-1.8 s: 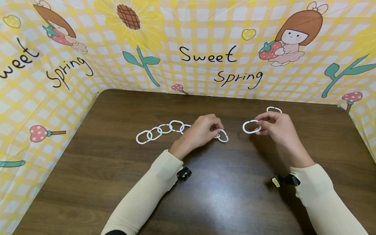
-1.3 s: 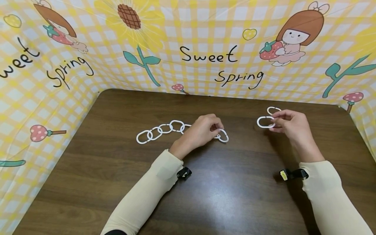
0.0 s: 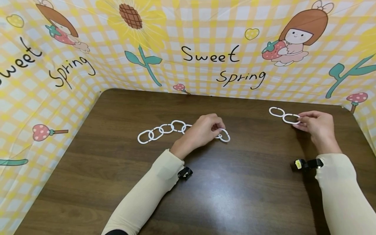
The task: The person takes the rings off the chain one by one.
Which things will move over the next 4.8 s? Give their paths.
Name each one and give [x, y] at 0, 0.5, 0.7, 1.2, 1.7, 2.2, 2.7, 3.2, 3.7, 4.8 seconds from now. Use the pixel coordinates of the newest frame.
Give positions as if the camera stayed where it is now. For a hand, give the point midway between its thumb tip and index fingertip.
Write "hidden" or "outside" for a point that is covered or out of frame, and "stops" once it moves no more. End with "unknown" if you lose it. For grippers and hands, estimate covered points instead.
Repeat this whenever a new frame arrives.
right hand: [289, 116] [290, 116] [290, 115] [289, 115] [289, 115] [288, 112] [278, 111] [254, 120] [238, 127] [222, 132]

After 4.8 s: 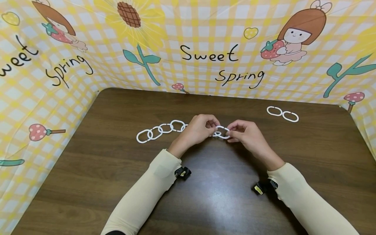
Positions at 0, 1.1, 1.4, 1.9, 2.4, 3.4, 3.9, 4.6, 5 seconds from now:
left hand: [212, 128] [205, 129] [203, 131] [203, 133] [203, 133] [205, 130] stops

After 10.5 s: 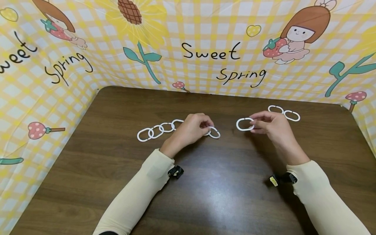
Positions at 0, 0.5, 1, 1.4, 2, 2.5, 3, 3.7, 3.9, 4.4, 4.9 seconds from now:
white plastic ring: [245, 124] [262, 120] [272, 118] [275, 118] stops
right hand: [243, 120] [260, 117] [269, 116] [272, 117] [273, 117] [274, 117] [274, 117] [270, 114] [264, 113] [248, 116] [235, 119]

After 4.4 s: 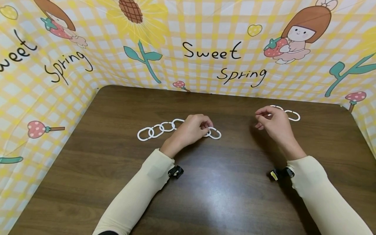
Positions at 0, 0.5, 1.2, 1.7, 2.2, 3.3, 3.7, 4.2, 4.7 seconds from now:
left hand: [204, 129] [204, 127] [202, 126] [201, 126] [201, 126] [198, 127] [196, 128] [193, 130] [193, 132]
right hand: [248, 115] [235, 119] [223, 124] [214, 129] stops

